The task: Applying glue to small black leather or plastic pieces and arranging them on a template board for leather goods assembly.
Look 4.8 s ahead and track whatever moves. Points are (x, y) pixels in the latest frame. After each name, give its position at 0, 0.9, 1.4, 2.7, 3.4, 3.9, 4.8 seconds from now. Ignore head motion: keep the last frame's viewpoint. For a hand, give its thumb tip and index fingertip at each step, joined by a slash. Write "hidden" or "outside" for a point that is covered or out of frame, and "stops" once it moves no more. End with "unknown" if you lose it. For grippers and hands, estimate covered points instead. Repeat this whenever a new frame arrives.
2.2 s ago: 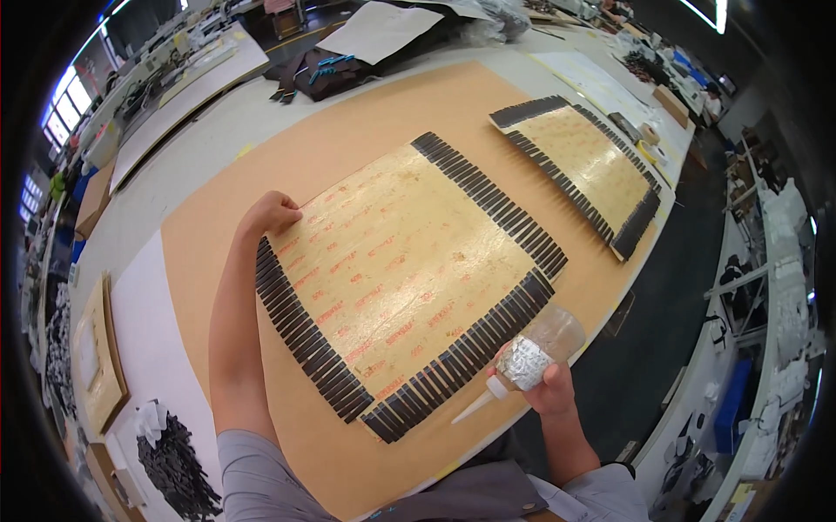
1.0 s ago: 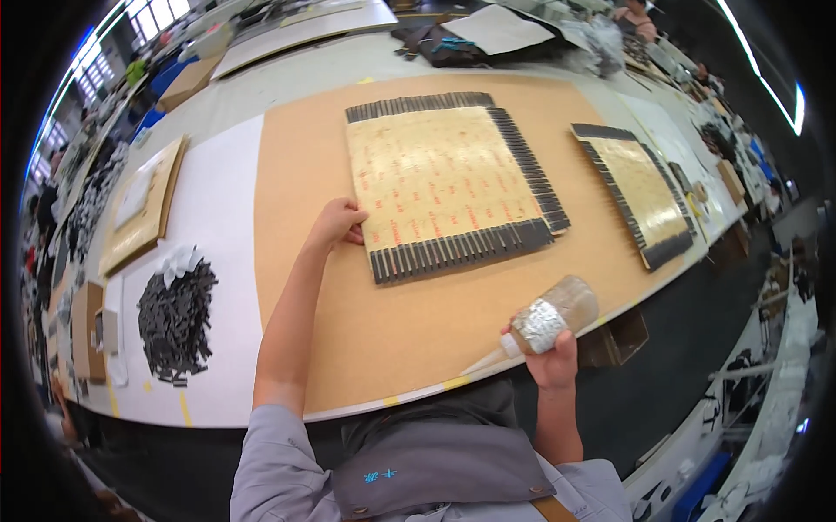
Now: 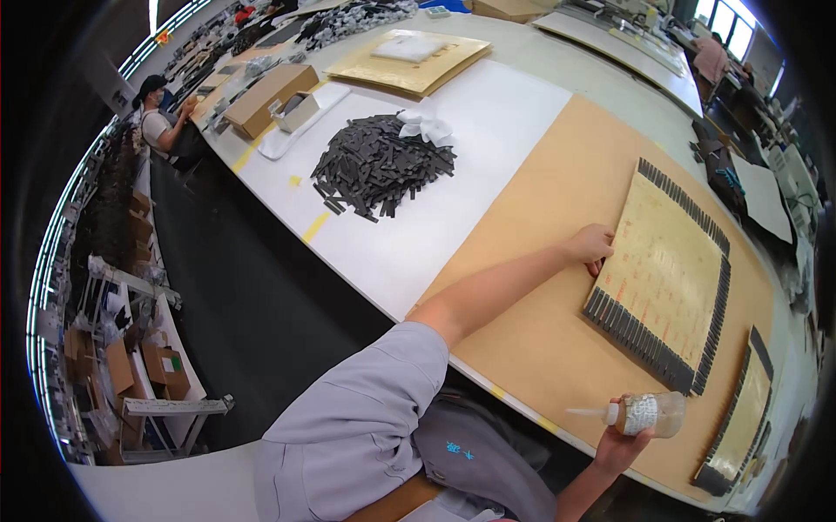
clear glue bottle with foil wrap: (645, 414) (649, 395) (653, 411) (677, 430) (672, 430) (672, 429) (674, 404)
yellow template board edged with black strips: (664, 277) (668, 280) (668, 280) (668, 280) (676, 295) (682, 304) (692, 302)
small black leather strip: hidden hidden hidden (562, 324) (570, 341) (570, 341) (591, 385)
left hand: (609, 252)/(613, 242) (381, 193)/(367, 177) (433, 167)/(433, 162) (527, 327)/(527, 318) (623, 268)/(628, 245) (619, 275)/(625, 254) (572, 390)/(569, 393)
right hand: (652, 434)/(648, 395) (656, 417)/(653, 377) (656, 424)/(654, 394) (687, 452)/(677, 412) (673, 445)/(670, 414) (677, 446)/(670, 411) (690, 419)/(675, 390)

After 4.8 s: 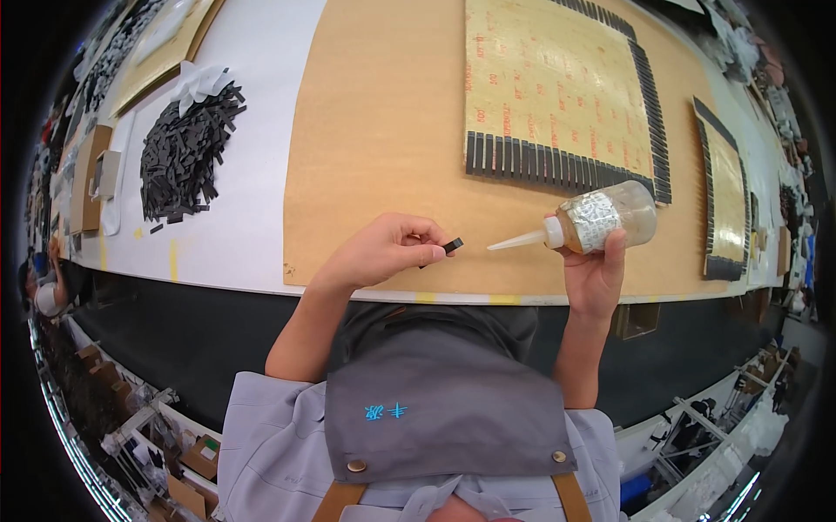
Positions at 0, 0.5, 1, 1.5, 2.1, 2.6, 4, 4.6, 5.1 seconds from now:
clear glue bottle with foil wrap: (600, 219) (601, 224) (592, 226) (587, 228) (591, 231) (589, 231) (583, 229) (589, 234) (593, 235)
small black leather strip: (451, 247) (467, 254) (469, 264) (468, 268) (468, 263) (468, 260) (458, 267) stops
left hand: (443, 253)/(447, 255) (458, 264)/(460, 265) (457, 265)/(456, 270) (457, 267)/(459, 272) (458, 264)/(461, 269) (455, 262)/(457, 266) (441, 270)/(442, 271) stops
right hand: (628, 237)/(596, 199) (625, 241)/(595, 201) (613, 243)/(586, 204) (603, 245)/(584, 207) (608, 249)/(589, 209) (610, 247)/(583, 209) (604, 250)/(577, 206) (611, 257)/(582, 209) (614, 261)/(583, 210)

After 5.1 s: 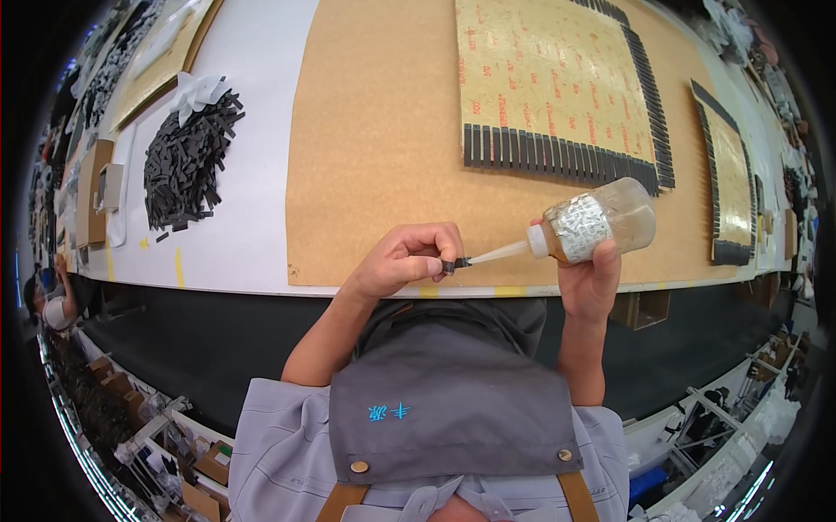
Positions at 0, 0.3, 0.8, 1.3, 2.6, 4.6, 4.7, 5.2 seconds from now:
clear glue bottle with foil wrap: (592, 223) (605, 234) (617, 239) (615, 235) (618, 221) (596, 216) stops
small black leather strip: (455, 265) (464, 159) (473, 120) (479, 127) stops
small black leather strip: hidden hidden hidden hidden (355, 165) (474, 260) (474, 260) hidden
left hand: (437, 270)/(441, 269) (451, 165)/(451, 165) (470, 120)/(464, 120) (459, 86)/(451, 75) (351, 171)/(345, 164) (463, 260)/(465, 263) (463, 261)/(465, 263) unknown
right hand: (614, 248)/(580, 199) (626, 258)/(597, 209) (638, 264)/(608, 215) (636, 261)/(603, 216) (646, 246)/(620, 195) (613, 236)/(591, 195) stops

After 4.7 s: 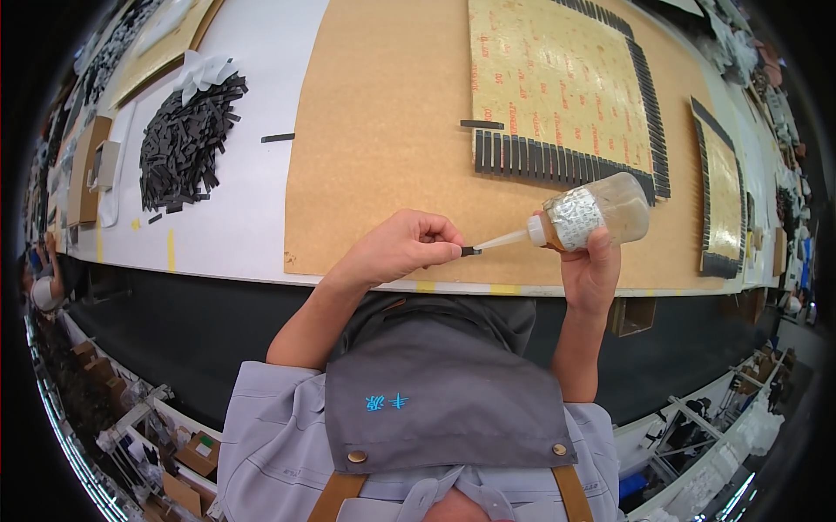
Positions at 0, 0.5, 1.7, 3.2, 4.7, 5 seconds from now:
clear glue bottle with foil wrap: (589, 214) (589, 215) (597, 222) (581, 221) (582, 229) (607, 240)
small black leather strip: (468, 251) hidden (467, 237) (454, 255) (455, 211) (476, 110)
right hand: (605, 234)/(585, 194) (602, 234)/(586, 194) (625, 239)/(588, 197) (604, 247)/(572, 197) (607, 249)/(575, 205) (630, 266)/(602, 215)

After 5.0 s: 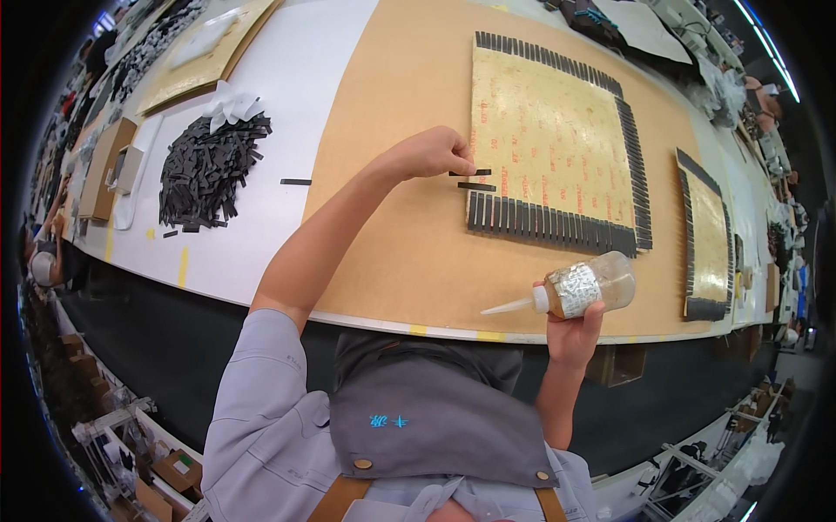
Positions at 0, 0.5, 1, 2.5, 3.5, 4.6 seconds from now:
clear glue bottle with foil wrap: (585, 287) (591, 288) (597, 288) (578, 269) (568, 267) (558, 268)
small black leather strip: (297, 181) (297, 181) hidden (437, 264) (445, 294) (457, 292)
left hand: (469, 172)/(462, 172) (477, 174)/(470, 175) (356, 138)/(354, 137) (424, 270)/(428, 271) (447, 296)/(450, 297) (449, 295)/(447, 301)

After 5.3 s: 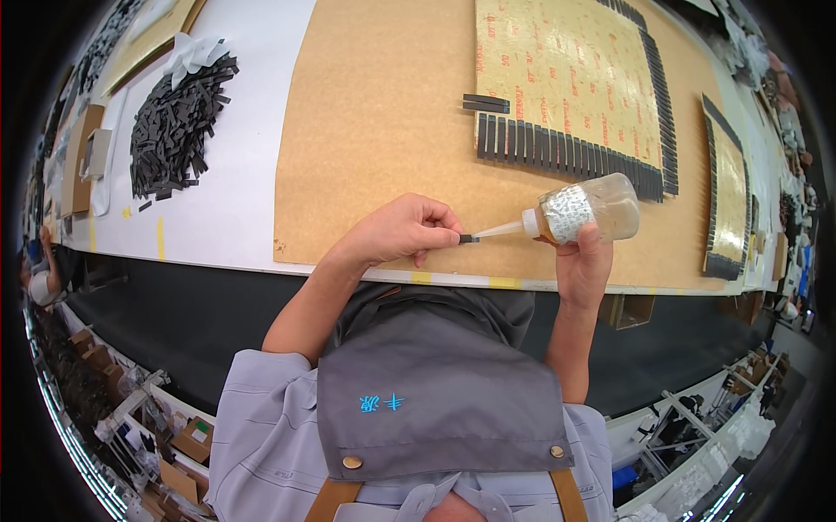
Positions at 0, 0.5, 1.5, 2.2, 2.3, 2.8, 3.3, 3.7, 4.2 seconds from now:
clear glue bottle with foil wrap: (581, 211) (589, 214) (597, 217) (586, 222) (585, 222) (580, 224) (587, 226) (585, 226) (614, 242)
small black leather strip: (466, 239) (466, 237) (446, 231) (452, 250) (452, 250) (451, 247) (448, 255) (452, 240) (487, 90)
left hand: (455, 239)/(452, 246) (455, 239)/(453, 243) (431, 238)/(436, 236) (439, 251)/(438, 254) (439, 251)/(438, 254) (436, 252)/(438, 254) (432, 260)/(433, 259) (435, 243)/(438, 248) (485, 86)/(475, 87)
right hand: (595, 226)/(583, 190) (602, 229)/(588, 193) (620, 243)/(597, 194) (608, 250)/(586, 195) (607, 250)/(585, 195) (601, 253)/(582, 199) (605, 253)/(583, 201) (606, 253)/(580, 202) (635, 272)/(608, 218)

